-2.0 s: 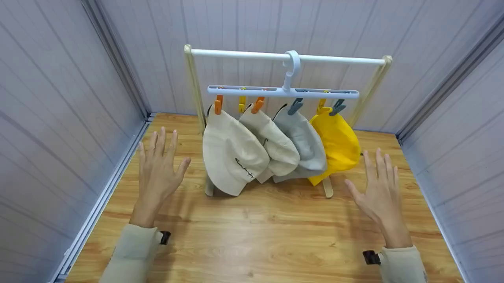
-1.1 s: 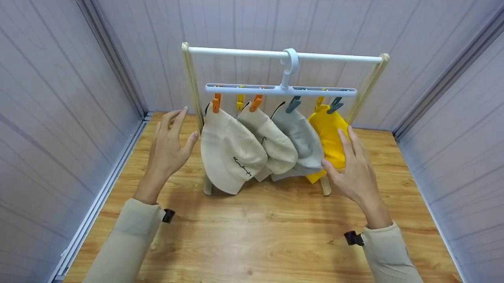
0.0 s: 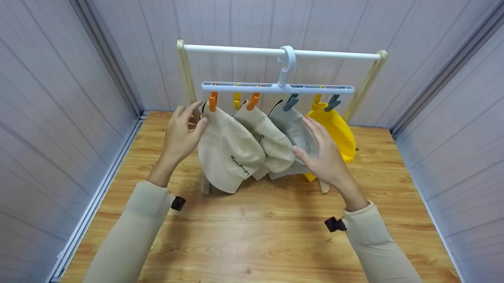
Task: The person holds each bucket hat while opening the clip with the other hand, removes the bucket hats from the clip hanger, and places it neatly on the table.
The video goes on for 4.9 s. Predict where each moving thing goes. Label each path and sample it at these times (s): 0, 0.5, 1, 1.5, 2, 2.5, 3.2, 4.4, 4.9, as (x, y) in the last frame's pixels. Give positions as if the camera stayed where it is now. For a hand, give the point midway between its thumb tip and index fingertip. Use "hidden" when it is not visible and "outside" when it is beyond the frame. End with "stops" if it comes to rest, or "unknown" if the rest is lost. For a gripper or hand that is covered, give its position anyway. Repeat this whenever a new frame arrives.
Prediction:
cream bucket hat with black script: (228, 149) (228, 149) (228, 153) (228, 155) (228, 156) (227, 158) (226, 159) (221, 157) (220, 158)
right hand: (295, 131) (277, 130) (261, 128) (246, 124) (227, 116) (217, 113) (210, 106) stops

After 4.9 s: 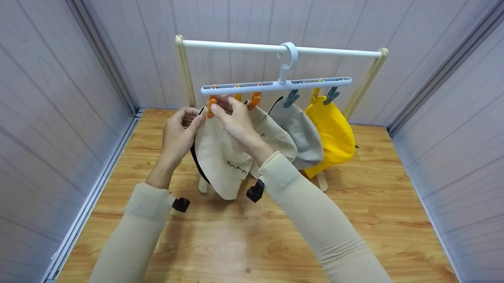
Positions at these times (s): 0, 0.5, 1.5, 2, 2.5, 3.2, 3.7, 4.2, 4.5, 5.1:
cream bucket hat with black script: (222, 156) (221, 157) (216, 158) (214, 158) (210, 158) (199, 157) stops
left hand: (200, 114) (200, 116) (198, 116) (194, 117) (188, 119) (174, 119) (171, 121) stops

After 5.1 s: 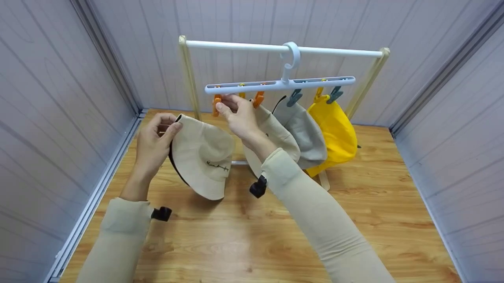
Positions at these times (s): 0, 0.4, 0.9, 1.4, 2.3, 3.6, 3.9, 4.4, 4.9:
cream bucket hat with black script: (202, 156) (202, 155) (205, 151) (212, 156) (216, 160) (214, 162) (213, 162) (209, 167) (204, 173)
left hand: (177, 121) (177, 121) (180, 120) (182, 124) (184, 126) (177, 129) (173, 129) (157, 142) (147, 156)
right hand: (215, 99) (215, 98) (218, 103) (237, 114) (253, 138) (247, 162) (247, 163) (247, 159) (242, 157)

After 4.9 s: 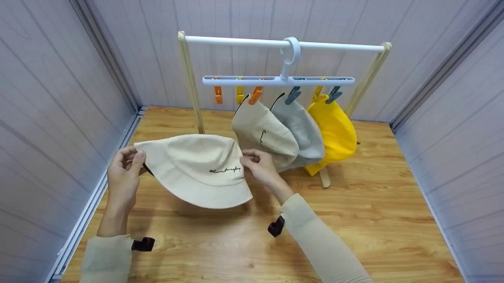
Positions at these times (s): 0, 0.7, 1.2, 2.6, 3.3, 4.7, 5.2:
cream bucket hat with black script: (198, 169) (193, 179) (191, 182) (187, 184) (173, 183) (166, 187) (162, 188)
left hand: (140, 149) (135, 168) (134, 176) (131, 179) (117, 182) (101, 186) (108, 170)
right hand: (238, 155) (227, 160) (222, 165) (216, 176) (208, 183) (213, 187) (232, 169)

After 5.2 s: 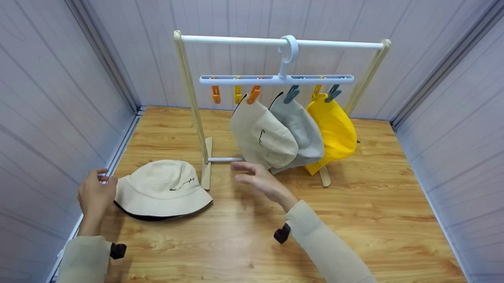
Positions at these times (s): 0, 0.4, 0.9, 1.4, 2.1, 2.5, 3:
left hand: (107, 172) (123, 156) (153, 139) (188, 124) (223, 114) (230, 112) (236, 108)
right hand: (230, 169) (246, 154) (262, 129) (276, 108) (278, 98) stops

